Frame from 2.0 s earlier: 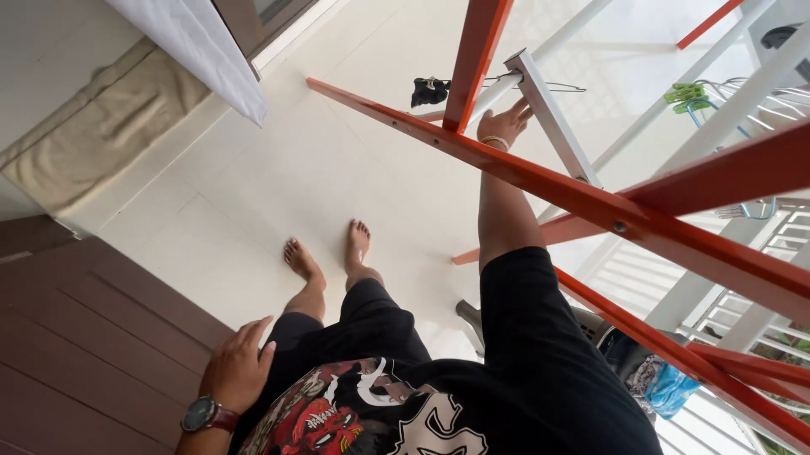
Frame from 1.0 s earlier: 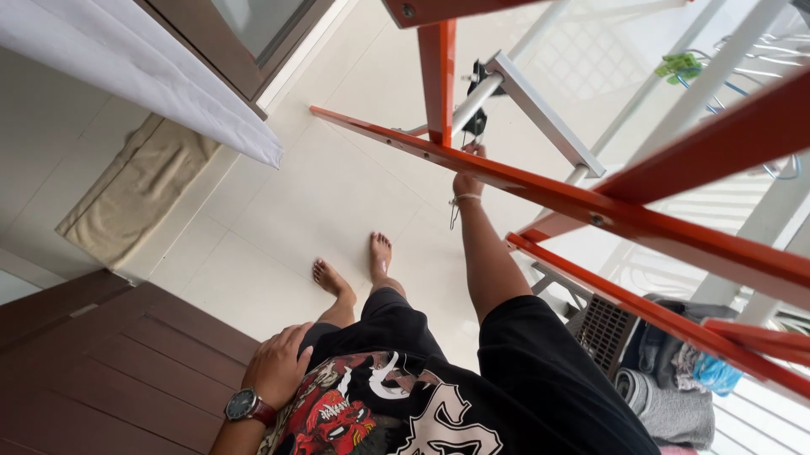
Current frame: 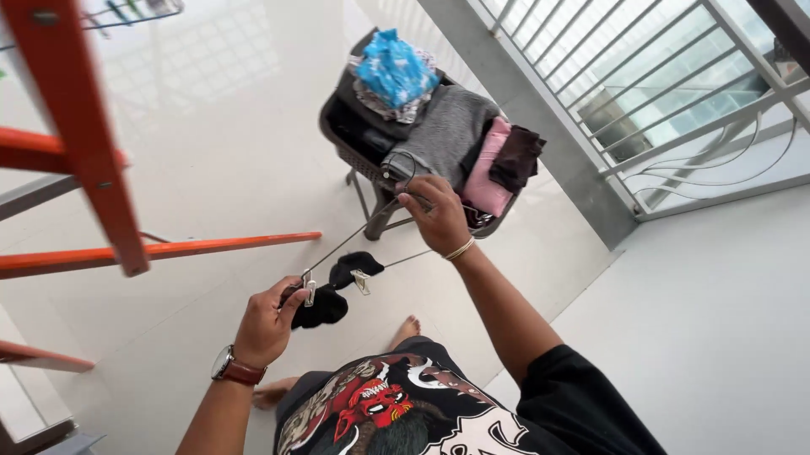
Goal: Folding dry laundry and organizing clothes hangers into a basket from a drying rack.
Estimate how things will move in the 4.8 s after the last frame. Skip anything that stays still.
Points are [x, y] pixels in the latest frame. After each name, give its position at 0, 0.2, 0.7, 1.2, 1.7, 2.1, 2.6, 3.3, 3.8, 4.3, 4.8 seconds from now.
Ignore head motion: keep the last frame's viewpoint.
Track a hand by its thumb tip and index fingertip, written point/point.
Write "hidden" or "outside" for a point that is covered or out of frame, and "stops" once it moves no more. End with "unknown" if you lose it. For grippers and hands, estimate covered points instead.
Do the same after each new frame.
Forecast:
thin dark wire hanger: [380, 227] [470, 196] [601, 87] [701, 6] outside outside outside outside outside outside outside
black sock: [319, 307] [392, 271] [495, 170] [597, 104] [589, 56] outside outside outside outside outside outside
black sock: [354, 267] [436, 223] [553, 125] [661, 46] outside outside outside outside outside outside outside
white clothespin: [310, 293] [387, 245] [517, 117] [632, 46] outside outside outside outside outside outside outside
beige clothespin: [361, 282] [443, 239] [563, 124] [674, 40] outside hidden hidden outside outside hidden hidden
left hand: [304, 292]/[308, 290] [381, 244]/[383, 245] [511, 116]/[512, 122] [631, 48]/[621, 53] outside/[605, 11] outside outside outside outside outside outside
right hand: [400, 195]/[406, 190] [485, 186]/[508, 163] [567, 119]/[560, 105] [678, 39]/[666, 40] outside outside outside outside outside outside outside

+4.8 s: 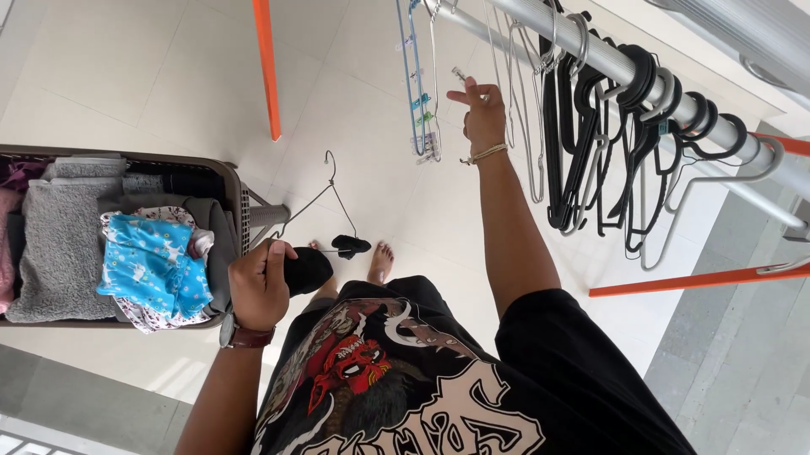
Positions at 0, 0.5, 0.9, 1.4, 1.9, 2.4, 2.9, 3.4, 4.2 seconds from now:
thin dark wire hanger: [323, 215] [299, 213] [303, 209] [291, 213] [288, 212] [293, 206] [289, 205] [298, 190] [320, 186]
black sock: [308, 270] [291, 272] [292, 266] [282, 271] [279, 269] [280, 264] [277, 265] [271, 253] [286, 252]
black sock: [349, 245] [332, 237] [330, 237] [319, 238] [317, 236] [322, 230] [318, 230] [327, 206] [359, 202]
white clothespin: [461, 77] [431, 91] [420, 93] [399, 76] [404, 84] [404, 84] [404, 84] hidden hidden
beige clothespin: hidden hidden hidden hidden hidden [439, 82] [431, 52] hidden hidden
left hand: [277, 244]/[293, 260] [256, 250]/[275, 263] [258, 245]/[276, 259] [248, 251]/[268, 263] [245, 249]/[265, 261] [245, 243]/[264, 255] [242, 247]/[263, 258] [222, 237]/[253, 250] [224, 233]/[255, 230]
right hand: [467, 79]/[470, 99] [437, 83]/[452, 97] [430, 90]/[443, 108] [408, 72]/[417, 93] [442, 79]/[422, 89] [457, 85]/[445, 85] [452, 56]/[438, 65] [375, 185]/[373, 199] [309, 251]/[327, 251]

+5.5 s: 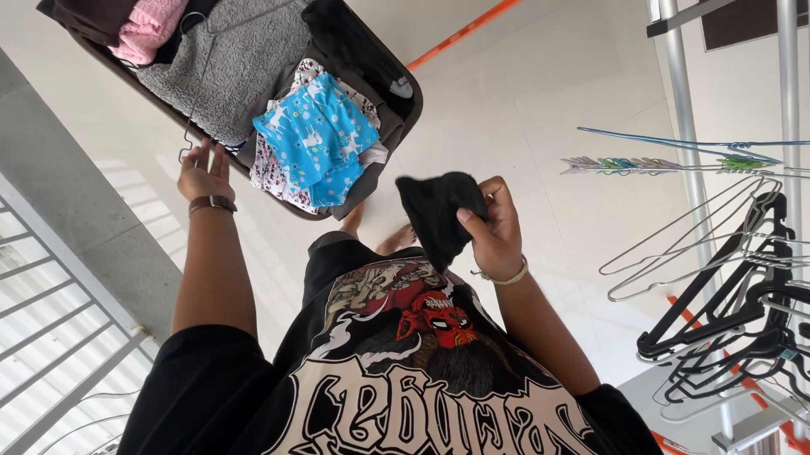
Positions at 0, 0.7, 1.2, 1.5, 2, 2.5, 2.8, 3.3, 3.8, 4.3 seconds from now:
thin dark wire hanger: [202, 76] [218, 62] stops
black sock: [439, 212] [436, 133] [488, 174] [544, 180] [540, 206] [536, 240] [474, 215] [386, 134] [346, 49] outside
left hand: [182, 160]/[198, 153] [429, 147]/[431, 108] [460, 192]/[462, 179] [455, 215]/[468, 191] [447, 217]/[442, 211] [429, 210]/[454, 208] [466, 257]/[475, 251] [375, 183]/[348, 147] [296, 198]/[293, 178] [317, 84]/[284, 33]
right hand: [463, 210]/[476, 206] [453, 164]/[478, 163] [534, 154]/[541, 146] [645, 151]/[658, 152] [659, 199]/[672, 202] [666, 278]/[659, 273] [469, 187]/[494, 154] [397, 153]/[394, 141] [351, 60]/[365, 34] outside

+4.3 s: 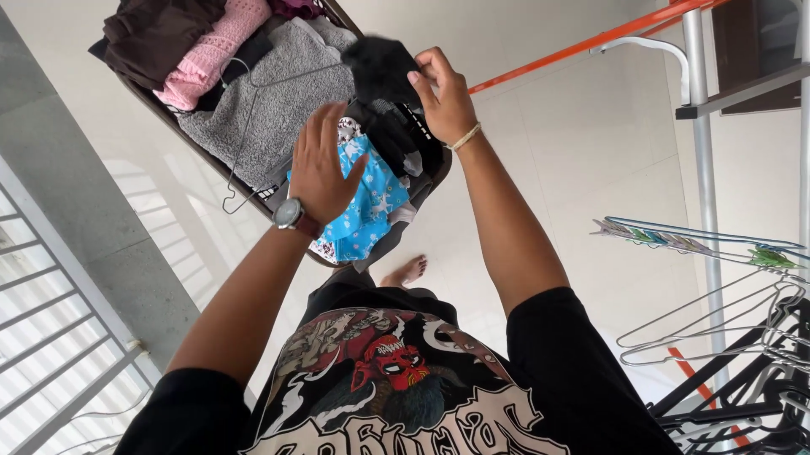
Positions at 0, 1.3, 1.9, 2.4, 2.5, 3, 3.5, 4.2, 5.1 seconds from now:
black sock: [380, 70] [397, 128] [422, 130] stops
bunch of silver wire hangers: [696, 322] [696, 322] [696, 322] [696, 322] [696, 322] [696, 322] [703, 315] [690, 333] [586, 422]
blue wire hanger: [702, 233] [702, 233] [702, 233] [728, 247] [714, 257] [708, 255] [697, 255] stops
left hand: [369, 157]/[346, 111] [319, 208]/[325, 202] [537, 230]/[543, 223] [700, 290]/[710, 255] [696, 289]/[708, 271] [694, 289]/[692, 286] [680, 320]/[726, 305] [611, 367]/[619, 363] [582, 420]/[573, 423]
right hand: [411, 73]/[416, 74] [401, 135]/[427, 113] [694, 417]/[717, 431] outside outside/[742, 453] [705, 416]/[732, 427] [667, 334]/[679, 331] [671, 372]/[652, 367] outside

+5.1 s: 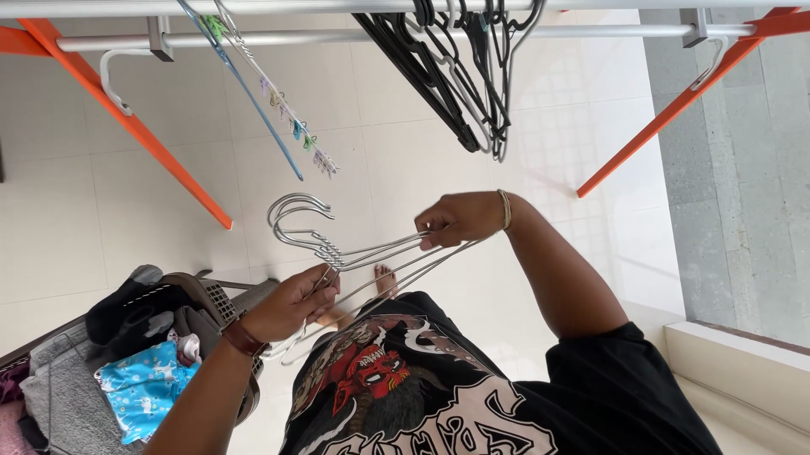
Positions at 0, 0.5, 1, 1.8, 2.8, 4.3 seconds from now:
bunch of silver wire hangers: [367, 265] [268, 259] [227, 283] [238, 285] [231, 319] [255, 296]
bunch of black plastic hangers: [424, 76] [392, 55] [426, 147] [275, 301] [247, 313] [288, 298]
wire hanger with colorful clothespins: [276, 99] [276, 99] [276, 99] [276, 99] [276, 99] [295, 263]
left hand: [331, 286]/[338, 293] [263, 321]/[267, 331] [222, 326]/[225, 357] [197, 346]/[236, 348] [214, 379]/[220, 355] [261, 291]/[255, 253]
right hand: [421, 237]/[434, 233] [423, 95]/[424, 85] [419, 158]/[438, 151] [270, 287]/[266, 276] [280, 126]/[286, 121] [378, 255]/[387, 256]

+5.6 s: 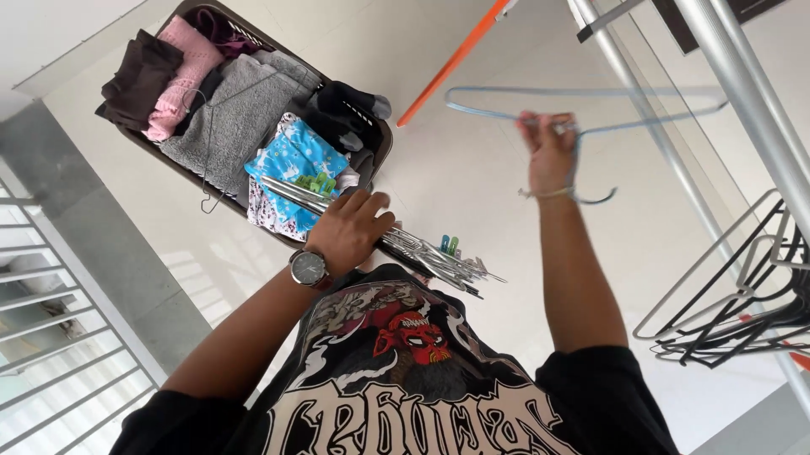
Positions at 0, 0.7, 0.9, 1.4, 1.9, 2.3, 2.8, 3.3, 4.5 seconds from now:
bunch of silver wire hangers: [373, 231] [429, 202] [436, 209] [429, 197] [418, 194] [429, 179] [436, 156] [482, 206] [485, 179]
bunch of black plastic hangers: [405, 257] [438, 230] [449, 243] [440, 226] [423, 221] [434, 193] [439, 180] [474, 226] [486, 200]
wire hanger with colorful clothespins: [386, 221] [458, 215] [473, 234] [429, 229] [427, 237] [438, 220] [445, 201] [479, 248] [476, 232]
blue wire hanger: [582, 111] [519, 222] [511, 231] [477, 217] [468, 179] [476, 140] [479, 108] [561, 169] [535, 125]
light gray plastic hanger: [702, 272] [702, 272] [702, 272] [702, 272] [719, 265] [675, 235] [613, 209] [469, 220] [470, 201]
thin black hanger: hidden hidden hidden hidden hidden outside outside outside [733, 277]
left hand: [391, 220]/[385, 221] [403, 211]/[419, 187] [413, 212]/[433, 185] [404, 208]/[390, 202] [406, 217]/[384, 230] [425, 201]/[408, 206] [434, 175]/[415, 185] [466, 217]/[466, 211] [481, 205]/[469, 207]
right hand: [548, 111]/[548, 120] [527, 239]/[535, 225] [556, 256]/[558, 240] [691, 303]/[719, 309] [739, 305]/[738, 313] [708, 263]/[704, 273] [666, 221]/[650, 221] [555, 211]/[550, 204] [562, 265]/[575, 248]

